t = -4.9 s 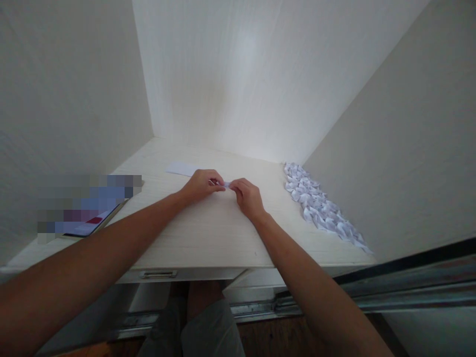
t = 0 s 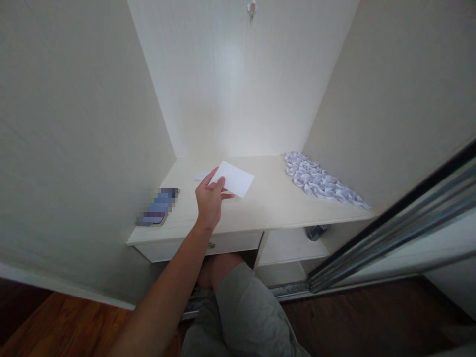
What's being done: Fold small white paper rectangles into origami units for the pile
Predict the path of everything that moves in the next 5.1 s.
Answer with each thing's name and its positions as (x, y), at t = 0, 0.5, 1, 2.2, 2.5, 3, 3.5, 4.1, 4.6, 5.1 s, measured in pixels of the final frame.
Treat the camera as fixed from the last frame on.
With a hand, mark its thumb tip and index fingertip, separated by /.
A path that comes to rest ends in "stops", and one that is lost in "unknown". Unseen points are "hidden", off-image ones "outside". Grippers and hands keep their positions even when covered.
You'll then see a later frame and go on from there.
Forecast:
small white paper sheet: (233, 179) (231, 201) (244, 224) (248, 247) (255, 259) (255, 250) (256, 160) (235, 174) (238, 175) (238, 176)
left hand: (226, 173)/(219, 167) (219, 194)/(217, 195) (241, 233)/(243, 229) (230, 244)/(233, 244) (243, 266)/(237, 243) (246, 262)/(248, 263) (255, 157)/(248, 159) (232, 171)/(230, 174) stops

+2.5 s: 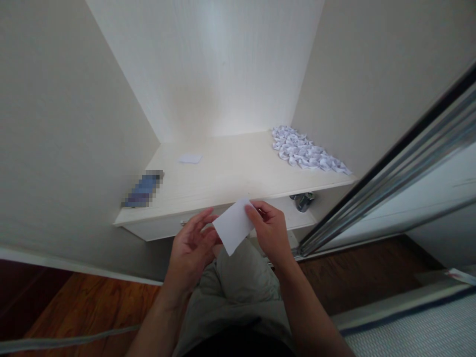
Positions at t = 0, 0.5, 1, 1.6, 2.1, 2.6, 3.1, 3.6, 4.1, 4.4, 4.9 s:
small white paper sheet: (234, 226) (230, 217) (232, 131) (217, 151) (220, 152) (221, 153) (220, 154) (220, 154) (220, 154) (221, 154) (223, 158)
left hand: (215, 228)/(211, 211) (219, 226)/(220, 226) (227, 127)/(223, 131) (214, 149)/(213, 152) (216, 150)/(214, 147) (217, 150)/(215, 149) (217, 150)/(215, 150) (217, 149)/(215, 149) (216, 150)/(215, 150) (217, 150)/(215, 150) (220, 154)/(220, 153)
right hand: (245, 206)/(240, 207) (227, 207)/(226, 206) (229, 132)/(239, 125) (222, 144)/(223, 150) (220, 148)/(224, 152) (222, 149)/(225, 145) (222, 150)/(224, 148) (222, 150)/(224, 148) (222, 150)/(224, 147) (222, 150)/(224, 148) (219, 154)/(221, 157)

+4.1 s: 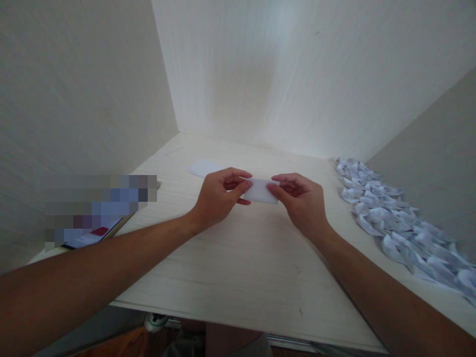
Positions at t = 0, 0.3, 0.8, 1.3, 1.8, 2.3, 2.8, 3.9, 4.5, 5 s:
small white paper sheet: (260, 190) (260, 190) (263, 201) (262, 205) (262, 204) (262, 203) (266, 198) (267, 198) (263, 199) (259, 203)
left hand: (256, 183)/(253, 178) (257, 184)/(252, 179) (260, 193)/(258, 188) (259, 195)/(260, 190) (259, 195)/(257, 185) (259, 195)/(257, 186) (260, 198)/(257, 189) (263, 205)/(262, 196) (266, 210)/(264, 195) (269, 214)/(263, 205)
right hand: (266, 186)/(270, 180) (266, 185)/(269, 180) (257, 191)/(258, 194) (258, 193)/(259, 199) (261, 191)/(263, 199) (261, 190)/(263, 198) (265, 186)/(267, 193) (265, 188)/(267, 194) (265, 190)/(265, 196) (262, 192)/(263, 199)

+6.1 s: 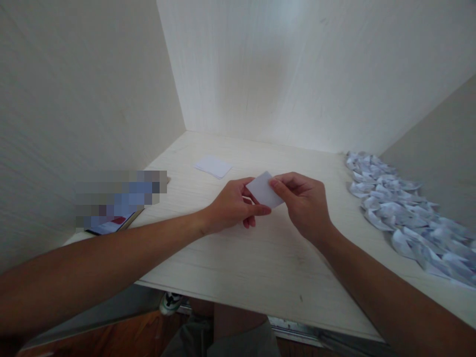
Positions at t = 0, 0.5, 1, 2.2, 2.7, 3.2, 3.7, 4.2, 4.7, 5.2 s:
small white paper sheet: (265, 190) (273, 182) (274, 180) (269, 187) (267, 187) (266, 190) (266, 193) (264, 197) (266, 208) (265, 201)
left hand: (276, 212)/(266, 195) (277, 203)/(263, 185) (277, 200)/(265, 195) (265, 187)/(256, 203) (261, 182)/(250, 198) (257, 180)/(247, 197) (253, 180)/(249, 200) (258, 180)/(249, 199) (266, 189)/(253, 206) (262, 185)/(251, 202)
right hand: (270, 180)/(269, 186) (278, 172)/(278, 178) (281, 170)/(281, 177) (270, 176)/(275, 184) (269, 178)/(274, 184) (269, 180)/(274, 186) (267, 182)/(272, 188) (265, 184)/(270, 191) (261, 187)/(265, 195) (262, 186)/(265, 195)

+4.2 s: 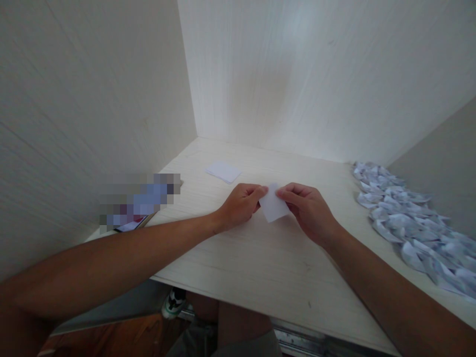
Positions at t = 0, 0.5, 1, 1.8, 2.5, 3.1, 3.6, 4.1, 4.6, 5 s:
small white paper sheet: (273, 203) (275, 214) (274, 207) (276, 187) (277, 189) (278, 187) (279, 182) (277, 178) stops
left hand: (267, 186)/(258, 204) (275, 195)/(262, 212) (271, 192)/(260, 207) (274, 193)/(270, 206) (269, 196)/(280, 190) (278, 197)/(278, 185) (278, 202)/(277, 184) (274, 192)/(274, 185) (276, 192)/(275, 185) (277, 188)/(272, 186)
right hand: (274, 191)/(279, 197) (271, 193)/(274, 201) (272, 193)/(274, 201) (281, 184)/(283, 192) (280, 185)/(284, 191) (282, 184)/(290, 180) (285, 180)/(288, 180) (286, 193)/(289, 182) (283, 187)/(283, 188) (282, 188)/(282, 188)

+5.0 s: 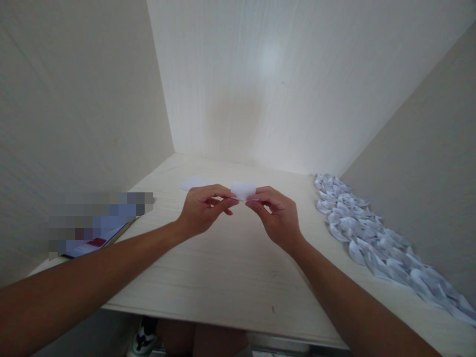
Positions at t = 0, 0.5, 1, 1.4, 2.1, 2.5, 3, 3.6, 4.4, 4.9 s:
small white paper sheet: (242, 191) (245, 196) (244, 200) (244, 199) (244, 201) (246, 201) (245, 201) (242, 211) stops
left hand: (239, 202)/(237, 200) (241, 201)/(239, 188) (242, 202)/(241, 192) (241, 200)/(238, 191) (244, 199)/(239, 192) (244, 198)/(238, 193) (245, 198)/(238, 193) (243, 207)/(240, 205) (241, 208)/(239, 210) (243, 208)/(239, 211)
right hand: (245, 202)/(245, 201) (245, 201)/(250, 206) (246, 200)/(254, 186) (246, 198)/(250, 189) (245, 199)/(250, 192) (245, 198)/(251, 192) (247, 198)/(251, 192) (243, 205)/(244, 209) stops

